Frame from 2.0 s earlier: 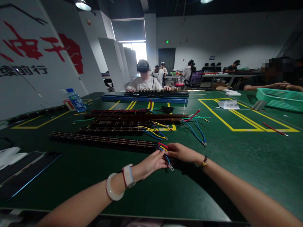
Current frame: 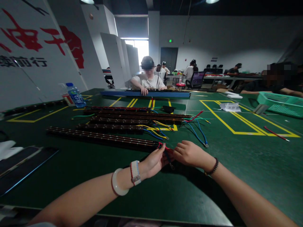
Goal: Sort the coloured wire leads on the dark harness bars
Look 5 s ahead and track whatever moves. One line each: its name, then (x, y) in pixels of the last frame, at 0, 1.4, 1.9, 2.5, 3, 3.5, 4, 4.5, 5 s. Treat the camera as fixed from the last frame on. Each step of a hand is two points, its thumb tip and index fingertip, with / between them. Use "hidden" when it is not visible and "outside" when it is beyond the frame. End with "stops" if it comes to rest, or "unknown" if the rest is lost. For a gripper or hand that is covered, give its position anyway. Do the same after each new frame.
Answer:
red wire lead: (167, 148) (168, 143) (167, 143) (167, 143) (166, 143) (166, 143) (164, 142) (164, 142) (167, 145)
yellow wire lead: hidden (169, 153) (167, 148) hidden hidden hidden (160, 137) (169, 142) (168, 150)
blue wire lead with ring terminal: hidden (167, 160) (167, 159) (166, 158) (165, 158) (159, 156) (162, 156) (165, 157) (166, 159)
left hand: (166, 145)/(169, 150) (167, 149)/(169, 153) (165, 150)/(170, 153) (169, 151)/(169, 154) (166, 148)/(170, 156) (168, 154)/(162, 161) (168, 153)/(170, 151) (167, 151)/(173, 152) (168, 148)/(170, 150)
right hand: (174, 156)/(178, 156) (176, 144)/(178, 142) (174, 152)/(177, 151) (143, 141)/(148, 141) (173, 139)/(175, 140) (170, 141)/(173, 146) (163, 151)/(164, 130) (175, 136)/(173, 131) (174, 155)/(173, 153)

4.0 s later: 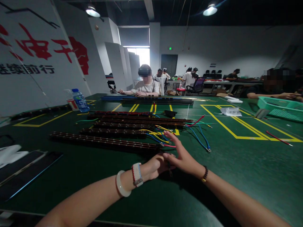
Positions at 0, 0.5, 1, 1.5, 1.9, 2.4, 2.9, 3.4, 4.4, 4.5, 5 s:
yellow wire lead: (163, 141) (172, 146) (171, 154) (172, 156) (172, 155) (172, 156) (172, 157) (171, 157) (166, 150) (165, 149) (163, 145)
blue wire lead with ring terminal: (165, 161) (168, 162) (169, 163) (168, 157) (163, 151) (162, 152) (171, 160) (171, 162) hidden hidden (170, 163)
left hand: (171, 158)/(174, 156) (170, 155)/(176, 157) (171, 152)/(173, 154) (169, 150)/(177, 151) (169, 151)/(172, 153) (170, 152)/(173, 155) (170, 151)/(175, 157) (170, 152)/(175, 158) (170, 155)/(174, 160) (171, 154)/(174, 162) (172, 153)/(177, 158)
right hand: (166, 155)/(167, 134) (178, 140)/(175, 135) (177, 159)/(176, 157) (171, 164)/(173, 159) (175, 157)/(175, 157) (171, 160)/(171, 156) (174, 152)/(179, 158) (170, 143)/(173, 147) (172, 149)/(177, 151) (168, 146)/(173, 148) (150, 142)/(152, 142)

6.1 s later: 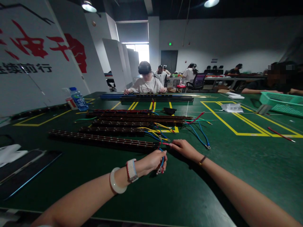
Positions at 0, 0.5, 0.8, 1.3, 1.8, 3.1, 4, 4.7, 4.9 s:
red wire lead: (167, 144) (165, 143) (165, 143) (165, 143) (167, 147) (161, 147) (164, 148) (164, 146) (164, 144)
yellow wire lead: (158, 138) (158, 138) (158, 138) (166, 145) (164, 149) hidden (166, 152) (168, 154) (168, 153)
blue wire lead with ring terminal: (162, 161) (167, 159) (160, 150) (168, 158) (168, 159) (159, 150) (166, 159) stops
left hand: (165, 151)/(166, 160) (169, 152)/(172, 156) (170, 161)/(173, 156) (166, 151)/(171, 157) (167, 149)/(173, 154) stops
right hand: (169, 145)/(173, 150) (170, 144)/(167, 137) (163, 158)/(160, 141) (173, 144)/(172, 136) (172, 152)/(175, 154) (167, 159)/(175, 154) (169, 156)/(174, 158) (171, 148)/(176, 152) (171, 145)/(177, 148)

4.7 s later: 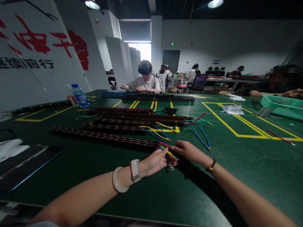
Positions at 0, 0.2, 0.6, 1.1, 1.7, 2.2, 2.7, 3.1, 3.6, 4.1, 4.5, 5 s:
yellow wire lead: (169, 153) (169, 153) (169, 153) (169, 152) (170, 153) (169, 154) (170, 154) (167, 148) (163, 143) (159, 137) stops
blue wire lead with ring terminal: (168, 159) (167, 158) (167, 158) (168, 159) (168, 159) (168, 159) (168, 159) (168, 159) (167, 154) (167, 158) (167, 157) (162, 157)
left hand: (168, 149)/(173, 154) (168, 149)/(173, 153) (168, 149)/(173, 155) (168, 149)/(173, 154) (168, 149)/(173, 153) (168, 149)/(171, 154) (168, 149)/(170, 153) (169, 153)/(173, 155) (168, 152)/(171, 157) (167, 150)/(171, 155) (167, 149)/(170, 154) (168, 152)/(166, 160)
right hand: (172, 148)/(177, 151) (172, 145)/(177, 148) (173, 145)/(178, 147) (172, 146)/(175, 148) (170, 147)/(173, 150) (170, 146)/(175, 148) (173, 167)/(178, 158) (173, 149)/(179, 150) (144, 135)/(151, 138) (171, 140)/(175, 142) (172, 146)/(176, 149) (171, 146)/(175, 149)

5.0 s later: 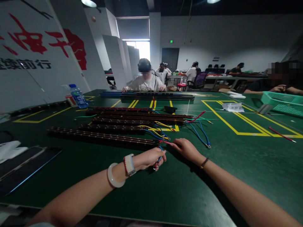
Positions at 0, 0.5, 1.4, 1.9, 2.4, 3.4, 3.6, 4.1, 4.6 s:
yellow wire lead: (158, 136) (158, 136) (166, 142) (167, 148) stops
right hand: (171, 145)/(174, 148) (171, 144)/(174, 147) (173, 143)/(171, 140) (172, 152)/(172, 148) (168, 151)/(172, 153) stops

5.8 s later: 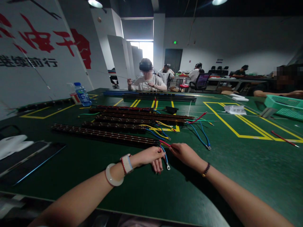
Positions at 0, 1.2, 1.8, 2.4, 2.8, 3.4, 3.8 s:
blue wire lead with ring terminal: (166, 156) (165, 156) (165, 155) (167, 155) (164, 149) stops
left hand: (168, 154)/(165, 159) (165, 153)/(165, 158) (169, 152)/(165, 158) (169, 152)/(167, 155) (168, 154)/(170, 155) (172, 156)/(174, 158) (171, 155)/(170, 153)
right hand: (170, 149)/(173, 153) (170, 150)/(171, 150) (172, 150)/(168, 145) (169, 152)/(169, 149) (169, 154)/(169, 151) stops

